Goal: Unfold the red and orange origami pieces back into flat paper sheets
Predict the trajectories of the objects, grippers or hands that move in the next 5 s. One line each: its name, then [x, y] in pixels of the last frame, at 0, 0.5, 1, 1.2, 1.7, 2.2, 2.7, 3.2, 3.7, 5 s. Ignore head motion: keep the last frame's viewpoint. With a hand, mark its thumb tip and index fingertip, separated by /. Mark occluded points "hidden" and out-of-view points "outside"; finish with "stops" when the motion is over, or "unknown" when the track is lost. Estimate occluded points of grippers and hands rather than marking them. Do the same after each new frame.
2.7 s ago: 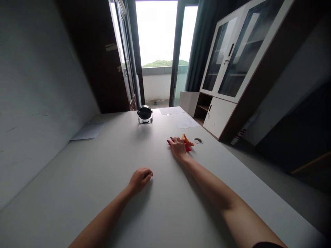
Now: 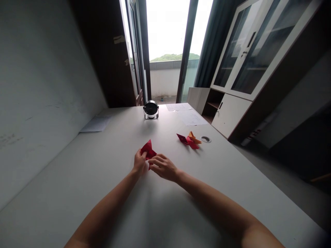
red origami paper: [148, 151] [151, 149] [157, 149] [156, 154] [157, 160] [156, 155] [156, 154] [156, 157] [152, 154] [155, 152]
left hand: [147, 151]/[147, 151] [147, 149]/[147, 151] [152, 152]/[151, 152] [152, 154]/[152, 152] [153, 153]/[154, 155] [149, 150]/[150, 150] [146, 149]/[149, 150] [151, 151]/[153, 149] [144, 147]/[147, 150] [141, 147]/[143, 148]
right hand: [153, 168]/[150, 171] [156, 158]/[154, 157] [170, 145]/[165, 148] [165, 147]/[161, 153] [159, 154]/[160, 155] [160, 158]/[160, 155] [161, 156]/[160, 154] [160, 157]/[157, 154] [158, 158]/[160, 158] [165, 147]/[166, 149]

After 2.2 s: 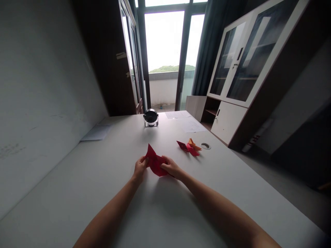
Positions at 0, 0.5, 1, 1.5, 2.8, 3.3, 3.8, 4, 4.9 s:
red origami paper: [157, 163] [157, 162] [157, 165] [153, 162] [156, 160] [159, 164] [160, 166] [160, 166] [153, 156]
left hand: [149, 158]/[151, 158] [147, 157]/[149, 158] [151, 159]/[154, 157] [145, 155]/[147, 158] [142, 155]/[143, 156] [151, 159]/[150, 158] [153, 161]/[154, 160] [154, 161]/[156, 162] [144, 155]/[145, 153]
right hand: [161, 166]/[160, 163] [161, 164]/[160, 162] [161, 165]/[158, 162] [159, 166]/[160, 166] [165, 155]/[166, 157] [164, 156]/[164, 158] [164, 157]/[163, 157] [164, 157]/[163, 157] [167, 154]/[167, 156]

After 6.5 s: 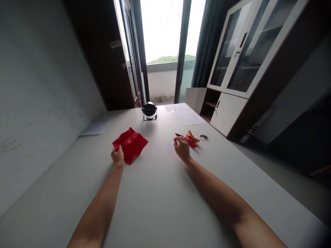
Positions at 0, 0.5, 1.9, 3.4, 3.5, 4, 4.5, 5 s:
red origami paper: [130, 145] [113, 153] [113, 155] [111, 158] stops
red origami paper: [179, 136] [180, 139] [159, 150] [146, 160] [145, 158] [143, 157] [149, 158] [152, 161]
left hand: [121, 145]/[122, 146] [104, 151]/[104, 155] [120, 156]/[122, 155] [139, 152]/[138, 157] [136, 151]/[135, 156] [130, 150]/[131, 151] [140, 153]/[139, 157] [149, 163]/[151, 162]
right hand: [176, 142]/[174, 142] [185, 142]/[183, 140] [162, 152]/[162, 153] [158, 159]/[155, 161] [159, 159]/[156, 160] [158, 160]/[154, 161] [163, 153]/[162, 155] [162, 158]/[159, 157]

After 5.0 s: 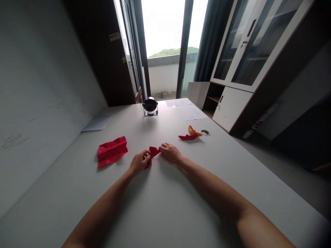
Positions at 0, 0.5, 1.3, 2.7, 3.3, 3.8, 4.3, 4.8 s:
red origami paper: [153, 154] [152, 153] [151, 148] [148, 142] [152, 143] [154, 142] [153, 145] [152, 146]
left hand: [150, 157]/[152, 156] [150, 161]/[151, 152] [149, 154]/[149, 151] [140, 148]/[139, 148] [144, 149]/[144, 146] [146, 151]/[146, 150] [147, 152]/[148, 154] [148, 153]/[148, 155]
right hand: [163, 152]/[160, 152] [155, 158]/[154, 159] [157, 152]/[158, 155] [163, 143]/[164, 146] [160, 146]/[160, 145] [160, 145]/[159, 144] [160, 146]/[158, 146] [160, 147]/[157, 147]

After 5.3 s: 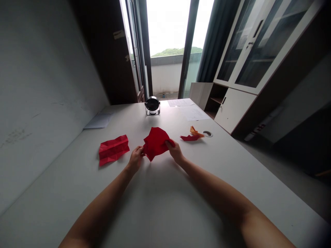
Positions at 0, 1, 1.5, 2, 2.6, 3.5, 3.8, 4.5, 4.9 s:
red origami paper: [156, 143] [157, 155] [153, 150] [120, 142] [115, 145] [111, 146] [105, 148] stops
red origami paper: [189, 138] [189, 138] [189, 138] [189, 138] [189, 138] [185, 136] [168, 142] [152, 156] [153, 156]
left hand: [143, 148]/[143, 150] [147, 149]/[148, 150] [138, 144]/[138, 146] [104, 143]/[106, 144] [106, 146]/[100, 143] [128, 149]/[125, 141] [124, 148]/[119, 141] [148, 152]/[148, 152] [149, 155]/[149, 157]
right hand: [167, 141]/[166, 145] [164, 144]/[163, 144] [167, 142]/[165, 143] [166, 142]/[165, 145] [168, 141]/[166, 144] [186, 138]/[185, 138] [171, 143]/[167, 139] [156, 157]/[154, 158] [156, 159]/[152, 159]

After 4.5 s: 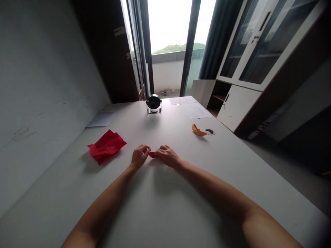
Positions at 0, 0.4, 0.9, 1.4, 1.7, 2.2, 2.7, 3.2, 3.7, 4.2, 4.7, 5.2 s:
red origami paper: [154, 154] [154, 154] [159, 160] [159, 158] [157, 157] [156, 153] [154, 151] [155, 148] [154, 143] [153, 150] [157, 154] [154, 154]
left hand: [149, 150]/[150, 150] [151, 153]/[151, 155] [154, 157]/[153, 158] [153, 156]/[152, 159] [153, 157]/[152, 159] [150, 153]/[150, 155] [147, 148]/[147, 152] [147, 148]/[147, 152] [139, 143]/[140, 146] [143, 145]/[144, 150] [155, 158]/[154, 159] [157, 158]/[152, 158]
right hand: [157, 155]/[155, 156] [158, 157]/[154, 157] [161, 154]/[162, 154] [164, 159]/[164, 156] [164, 156]/[163, 155] [163, 150]/[163, 152] [164, 149]/[162, 151] [166, 144]/[165, 145] [171, 140]/[169, 142] [168, 145]/[166, 146] [167, 148]/[167, 149] [158, 155]/[155, 154]

